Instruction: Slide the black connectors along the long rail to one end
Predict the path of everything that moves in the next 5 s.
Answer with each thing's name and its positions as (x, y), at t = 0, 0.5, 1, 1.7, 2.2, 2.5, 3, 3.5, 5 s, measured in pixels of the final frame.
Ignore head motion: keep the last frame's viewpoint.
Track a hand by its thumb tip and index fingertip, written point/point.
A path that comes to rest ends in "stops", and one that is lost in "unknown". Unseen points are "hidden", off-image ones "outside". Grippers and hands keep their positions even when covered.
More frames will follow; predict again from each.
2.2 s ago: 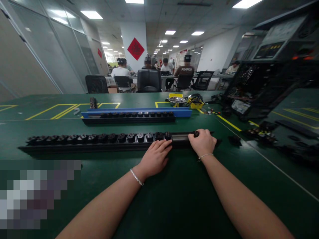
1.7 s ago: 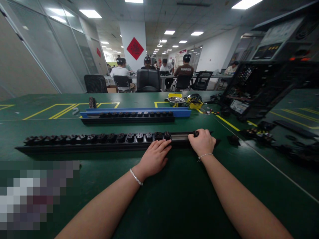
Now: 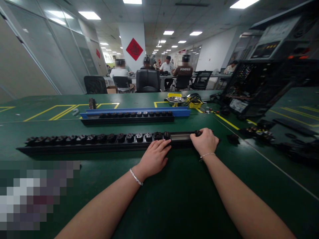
black socket connector: (199, 133) (202, 133) (203, 133) (208, 133) (211, 133) (212, 133) (213, 133) (215, 133) (228, 134)
right hand: (195, 134)/(199, 133) (198, 134)/(202, 133) (200, 134)/(204, 132) (203, 133)/(208, 132) (206, 134)/(211, 132) (207, 134)/(211, 133) (207, 134)/(212, 133) (209, 134)/(214, 133) (221, 135)/(225, 134)

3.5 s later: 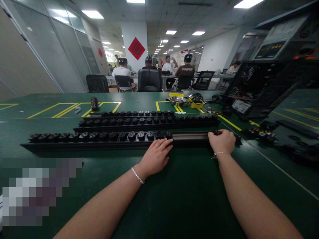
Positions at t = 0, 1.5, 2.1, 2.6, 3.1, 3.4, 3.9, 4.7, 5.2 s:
black socket connector: (218, 133) (231, 135) (234, 138) (233, 139) stops
right hand: (212, 134)/(216, 133) (223, 135)/(228, 135) (228, 139)/(234, 136) (227, 132)/(233, 124) (168, 135)/(169, 130) (167, 136)/(169, 131) (167, 136)/(169, 132) (170, 136)/(171, 132) (171, 136)/(172, 132)

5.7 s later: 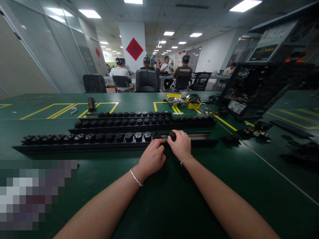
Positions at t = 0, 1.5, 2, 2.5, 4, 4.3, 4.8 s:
black socket connector: (172, 135) (179, 135) (181, 135) (183, 135) (188, 134) stops
right hand: (170, 136)/(171, 132) (177, 136)/(178, 132) (178, 136)/(179, 131) (181, 136)/(182, 131) (186, 135)/(187, 131) (186, 135)/(188, 131) (186, 135)/(191, 134)

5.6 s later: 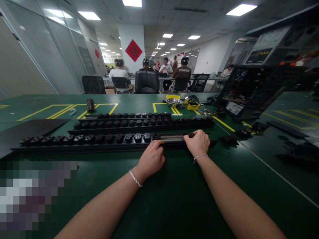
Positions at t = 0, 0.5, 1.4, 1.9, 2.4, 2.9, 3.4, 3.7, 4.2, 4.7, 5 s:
black socket connector: (191, 135) (193, 135) (197, 135) (198, 135) (200, 135) (202, 135) (204, 135) (205, 135) (206, 135) stops
right hand: (188, 136)/(193, 134) (190, 136)/(195, 134) (193, 135)/(198, 134) (194, 135)/(199, 134) (196, 135)/(201, 134) (197, 135)/(202, 134) (199, 135)/(205, 134) (200, 135)/(206, 134) (202, 135)/(207, 134) stops

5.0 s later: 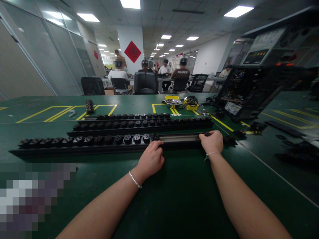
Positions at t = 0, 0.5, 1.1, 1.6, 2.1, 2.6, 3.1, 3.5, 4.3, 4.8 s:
black socket connector: (207, 135) (209, 134) (212, 134) (216, 135) (221, 135) (223, 138) (223, 139) stops
left hand: (161, 154)/(163, 156) (161, 154)/(163, 156) (161, 155)/(163, 156) (161, 155)/(163, 156) (161, 155)/(163, 156) (161, 155)/(162, 156) (160, 155)/(162, 156) (155, 148)/(152, 135) (157, 148)/(155, 136) (158, 149)/(157, 136)
right hand: (202, 135)/(208, 134) (204, 135)/(210, 134) (207, 135)/(212, 134) (210, 135)/(215, 134) (215, 136)/(220, 135) (216, 139)/(220, 138) (219, 140)/(221, 137) (214, 133)/(215, 128) (188, 137)/(184, 135) (188, 137)/(184, 134)

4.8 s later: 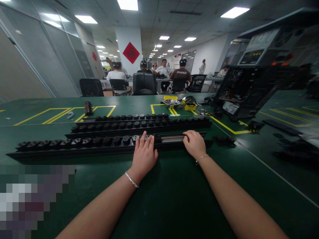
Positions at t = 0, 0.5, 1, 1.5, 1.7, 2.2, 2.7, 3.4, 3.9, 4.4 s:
black socket connector: (158, 139) (158, 138) (160, 139) (161, 139) (162, 138) (164, 137) stops
left hand: (156, 149)/(155, 137) (157, 150)/(155, 138) (157, 152)/(157, 141) (157, 153)/(159, 141) (158, 153)/(160, 141) stops
right hand: (186, 137)/(182, 134) (186, 137)/(182, 134) (186, 137)/(183, 134) (185, 137)/(182, 134) (174, 137)/(173, 132) (162, 140)/(164, 134) stops

